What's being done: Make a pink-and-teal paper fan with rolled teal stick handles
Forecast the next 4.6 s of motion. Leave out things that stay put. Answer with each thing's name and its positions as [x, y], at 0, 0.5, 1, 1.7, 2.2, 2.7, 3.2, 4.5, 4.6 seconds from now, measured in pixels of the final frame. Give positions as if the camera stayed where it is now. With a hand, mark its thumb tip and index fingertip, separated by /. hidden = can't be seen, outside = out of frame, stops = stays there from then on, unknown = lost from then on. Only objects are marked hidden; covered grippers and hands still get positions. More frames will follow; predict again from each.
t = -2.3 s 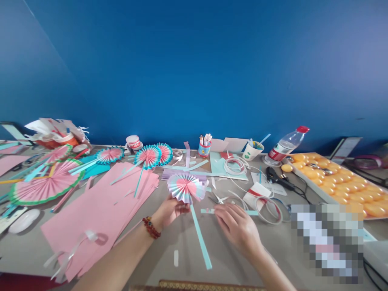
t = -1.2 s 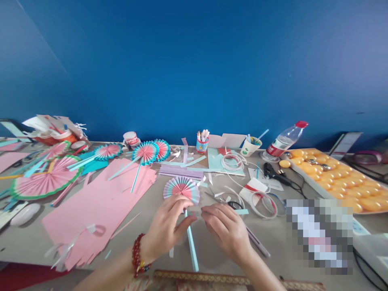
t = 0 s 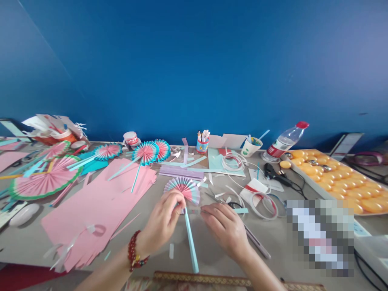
pink, teal and lilac pleated paper fan: [181, 191] [181, 191] [181, 191] [181, 191] [181, 191] [181, 191] [181, 191] [175, 198] [175, 198]
rolled teal paper stick: [219, 211] [214, 212] [212, 212] [210, 212] [209, 214] [208, 213] [202, 216] [210, 220] [210, 221]
left hand: [178, 204]/[184, 209] [190, 218]/[191, 210] [191, 216]/[191, 216] [190, 214]/[192, 216] [189, 218]/[191, 221] [189, 216]/[191, 219] [186, 212]/[187, 220] [187, 221]/[184, 208] [185, 218]/[183, 207]
right hand: [208, 216]/[202, 218] [207, 216]/[200, 218] [206, 218]/[200, 218] [203, 218]/[198, 215] [202, 218]/[196, 216] [212, 212]/[208, 213] [208, 221]/[205, 216] [213, 220]/[211, 225] [215, 221]/[212, 226]

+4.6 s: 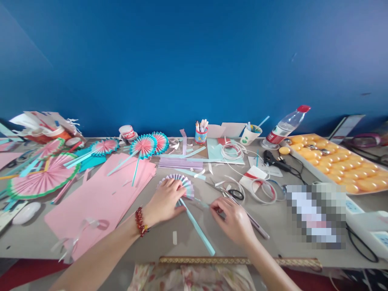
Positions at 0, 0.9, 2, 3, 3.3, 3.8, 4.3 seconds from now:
pink, teal and lilac pleated paper fan: [176, 189] [171, 196] [165, 195] [160, 198] [159, 196] stops
rolled teal paper stick: [212, 209] [210, 213] [210, 201] [197, 220] [190, 218] [184, 220] [183, 220]
left hand: [187, 207]/[185, 197] [189, 212]/[190, 201] [190, 207]/[193, 210] [175, 226]/[186, 217] [158, 219]/[166, 214] [169, 211]/[172, 197] [172, 212]/[173, 198]
right hand: [216, 208]/[214, 212] [212, 212]/[209, 215] [209, 200]/[209, 204] [196, 213]/[198, 218] [194, 212]/[193, 217] [186, 209]/[184, 214] [184, 211]/[183, 215]

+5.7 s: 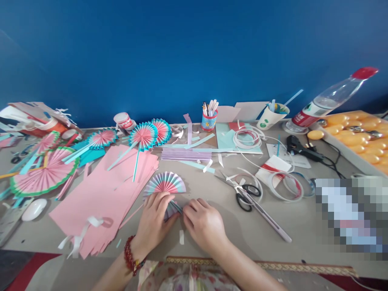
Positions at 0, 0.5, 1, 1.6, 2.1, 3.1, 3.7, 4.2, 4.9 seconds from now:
left hand: [174, 209]/[174, 198] [175, 209]/[175, 198] [175, 210]/[183, 205] [174, 209]/[181, 211] [174, 210]/[182, 211] [177, 209]/[183, 209] [178, 209]/[182, 207] [178, 210]/[183, 207] [178, 209]/[184, 203]
right hand: [186, 213]/[187, 218] [187, 215]/[188, 219] [187, 218]/[186, 219] [201, 225]/[201, 226] [206, 228]/[202, 225] [207, 226]/[203, 229] stops

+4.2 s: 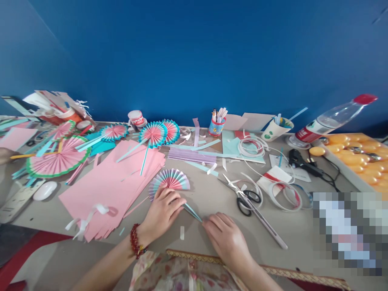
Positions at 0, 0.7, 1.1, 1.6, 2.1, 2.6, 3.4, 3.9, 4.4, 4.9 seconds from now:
pink, teal and lilac pleated paper fan: [169, 187] [168, 187] [168, 186] [168, 186] [169, 186] [168, 189] [168, 185] [179, 183] [196, 188] [202, 188]
rolled teal paper stick: [195, 213] [194, 213] [194, 214] [194, 213] [193, 213] [192, 213] [185, 210] [187, 214] hidden hidden
left hand: [181, 206]/[186, 204] [181, 205]/[187, 201] [180, 205]/[184, 200] [181, 205]/[181, 202] [176, 201]/[178, 195] [186, 217]/[194, 213] [183, 217]/[185, 214] [184, 213]/[187, 215] [177, 207]/[183, 211] [179, 191]/[185, 193]
right hand: [207, 225]/[205, 228] [207, 224]/[205, 229] [207, 225]/[204, 229] [207, 224]/[205, 229] [208, 224]/[203, 226] [207, 224]/[204, 228] [199, 228]/[197, 236] [192, 238]/[191, 248] [208, 196]/[202, 196] [198, 190]/[195, 190]

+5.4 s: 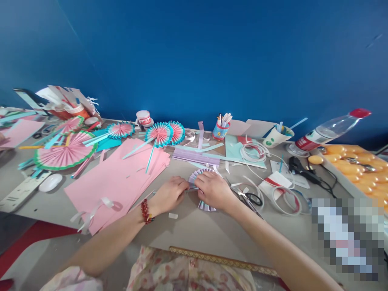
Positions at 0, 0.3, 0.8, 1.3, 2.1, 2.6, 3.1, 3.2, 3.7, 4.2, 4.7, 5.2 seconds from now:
left hand: [181, 191]/[188, 192] [182, 191]/[188, 192] [182, 192]/[188, 193] [182, 192]/[188, 193] [181, 193]/[188, 192] [181, 193]/[187, 193] [183, 192]/[185, 193] [184, 192]/[185, 193] [184, 191]/[186, 192] [183, 192]/[186, 192] [182, 192]/[187, 191] [190, 192]/[190, 191]
right hand: [200, 189]/[197, 187] [208, 187]/[201, 188] [208, 192]/[203, 188] [203, 189]/[203, 189] [200, 197]/[201, 198] [197, 199]/[199, 198] [194, 190]/[195, 191] [194, 190]/[194, 191] [194, 190]/[195, 190] [197, 189]/[196, 189] [198, 188]/[200, 188] [198, 186]/[199, 188]

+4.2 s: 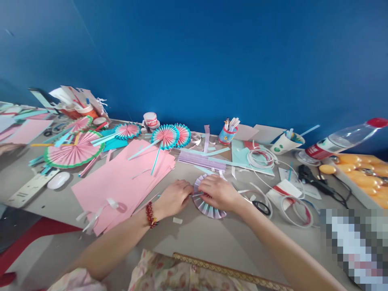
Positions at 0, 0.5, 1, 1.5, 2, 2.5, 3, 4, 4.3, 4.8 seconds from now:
pink, teal and lilac pleated paper fan: [210, 196] [211, 196] [212, 196] [212, 196] [210, 198] [213, 194] [214, 195] [227, 162] [224, 161] [217, 164]
rolled teal paper stick: hidden hidden hidden hidden hidden hidden hidden [209, 198] [223, 213] [213, 209]
left hand: [188, 196]/[191, 197] [187, 196]/[192, 196] [196, 197]/[195, 195] [195, 194]/[194, 195] [194, 195]/[192, 196] [194, 196]/[194, 197] [196, 196]/[197, 198] [211, 190]/[210, 186] [214, 190]/[213, 182] [205, 184]/[210, 179]
right hand: [202, 194]/[202, 194] [203, 193]/[205, 193] [203, 191]/[204, 193] [201, 190]/[203, 193] [204, 191]/[204, 194] [234, 175]/[230, 177] [231, 186]/[227, 189] [248, 177]/[241, 165] [250, 177]/[241, 163] [226, 186]/[221, 175]

